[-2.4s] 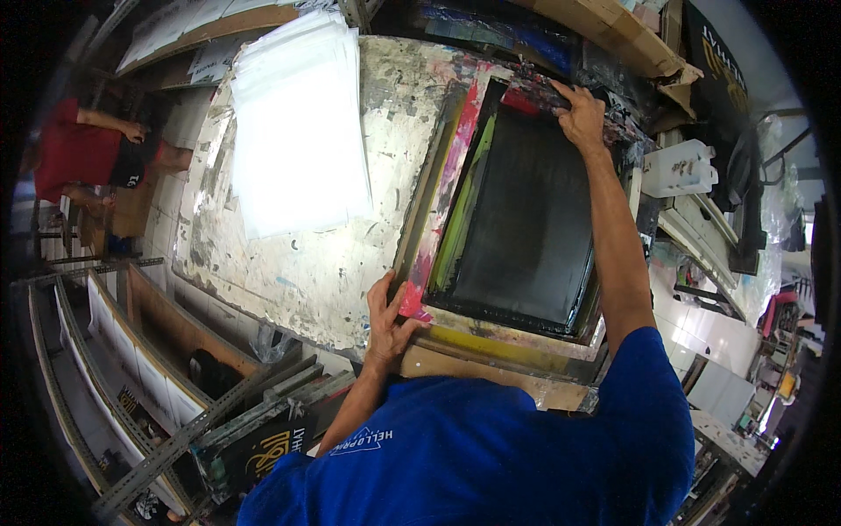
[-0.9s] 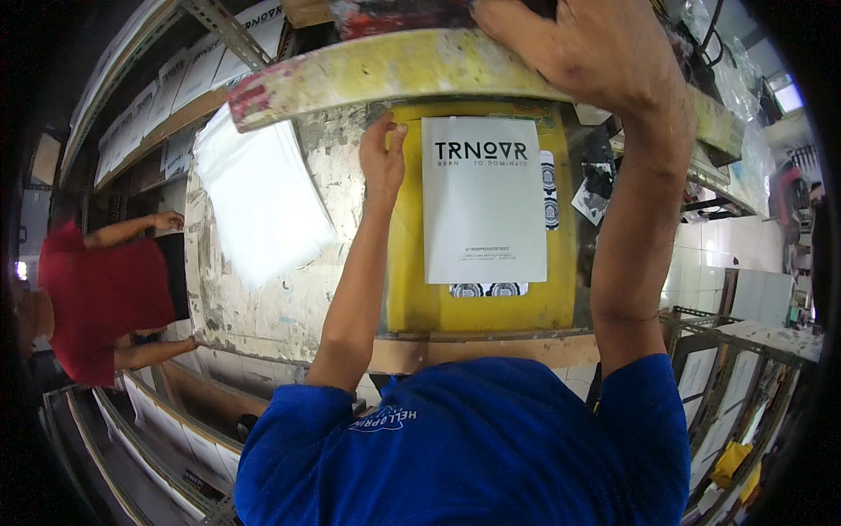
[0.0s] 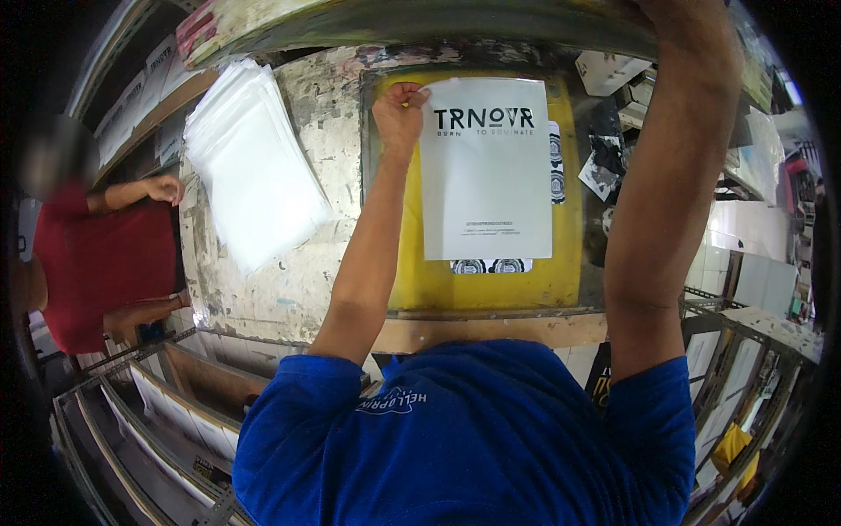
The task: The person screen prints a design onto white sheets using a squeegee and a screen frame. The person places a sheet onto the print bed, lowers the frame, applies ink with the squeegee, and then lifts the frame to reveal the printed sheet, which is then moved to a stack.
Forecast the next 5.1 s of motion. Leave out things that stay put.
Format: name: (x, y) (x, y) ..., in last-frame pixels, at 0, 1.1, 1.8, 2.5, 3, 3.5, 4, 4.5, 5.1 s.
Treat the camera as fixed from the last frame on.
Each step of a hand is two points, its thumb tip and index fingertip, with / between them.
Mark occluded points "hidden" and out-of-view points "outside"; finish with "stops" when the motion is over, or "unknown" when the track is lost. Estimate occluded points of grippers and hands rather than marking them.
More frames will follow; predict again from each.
wooden screen printing frame: hidden (445, 1) outside outside (461, 1) (459, 10) (461, 141) (479, 160) (475, 162)
ink-stained squeegee: hidden hidden hidden hidden hidden hidden (463, 80) (495, 248) (487, 114)
white sheet: (485, 168) (206, 282) (148, 360) (148, 360) (148, 360) (148, 360) (148, 360) hidden hidden
white sheet: hidden hidden (253, 175) (404, 167) (480, 167) (484, 171) (474, 224) hidden hidden
left hand: (420, 92)/(413, 89) (226, 241)/(209, 244) (297, 199)/(287, 196) (447, 209)/(437, 176) (511, 225)/(519, 190) (516, 232)/(523, 198) (416, 240)/(335, 161) (425, 288)/(384, 253) (424, 295)/(388, 263)

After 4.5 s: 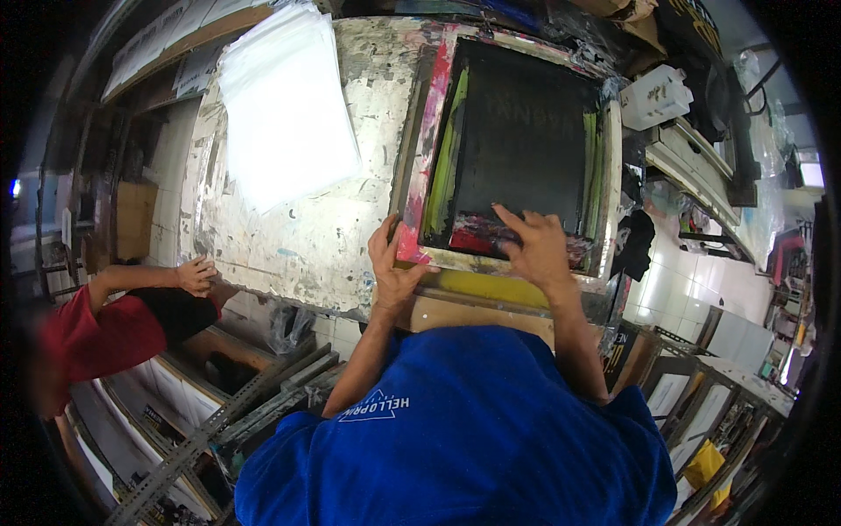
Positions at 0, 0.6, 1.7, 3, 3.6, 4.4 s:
wooden screen printing frame: (516, 155) (509, 157) (519, 153) outside outside (567, 1)
ink-stained squeegee: (518, 239) (529, 116) (535, 188) hidden outside outside
white sheet: hidden hidden hidden (520, 166) (451, 132) (299, 205)
left hand: (437, 267)/(405, 223) (433, 275)/(404, 234) (434, 267)/(398, 228) (466, 82)/(464, 80) (334, 109)/(332, 110) (278, 157)/(259, 152)
right hand: (508, 245)/(498, 205) (525, 125)/(515, 85) (529, 194)/(511, 163) outside outside outside

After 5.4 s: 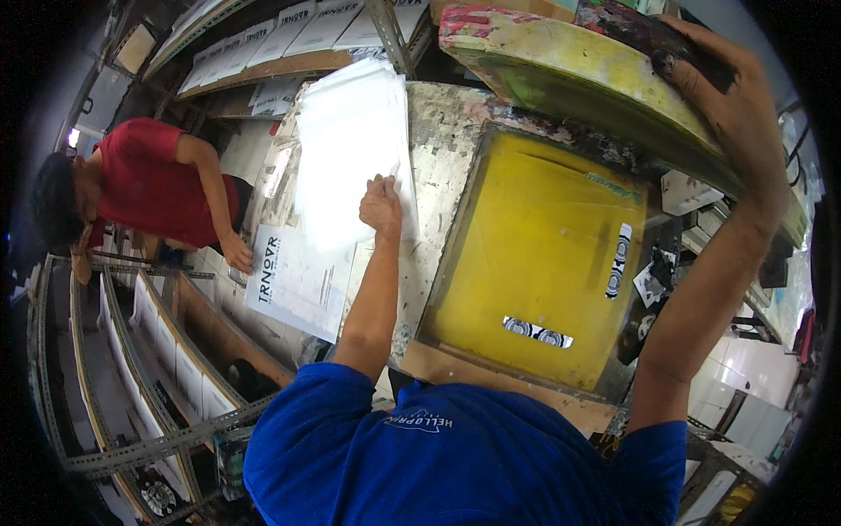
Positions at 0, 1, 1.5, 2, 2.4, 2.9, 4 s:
wooden screen printing frame: (611, 89) (628, 111) (629, 127) (607, 165) (590, 194) (559, 237) (552, 233)
ink-stained squeegee: (650, 39) hidden hidden hidden (638, 155) (549, 319) (592, 139)
white sheet: (352, 158) (560, 240) (561, 249) (559, 250) (570, 267) stops
left hand: (392, 180)/(386, 182) (572, 295)/(588, 266) (570, 304)/(587, 273) (550, 294)/(559, 255) (519, 269)/(458, 187) (470, 328)/(447, 285) (463, 334)/(446, 297)
right hand: (674, 68)/(663, 31) (654, 60)/(656, 40) (654, 70)/(658, 47) unknown

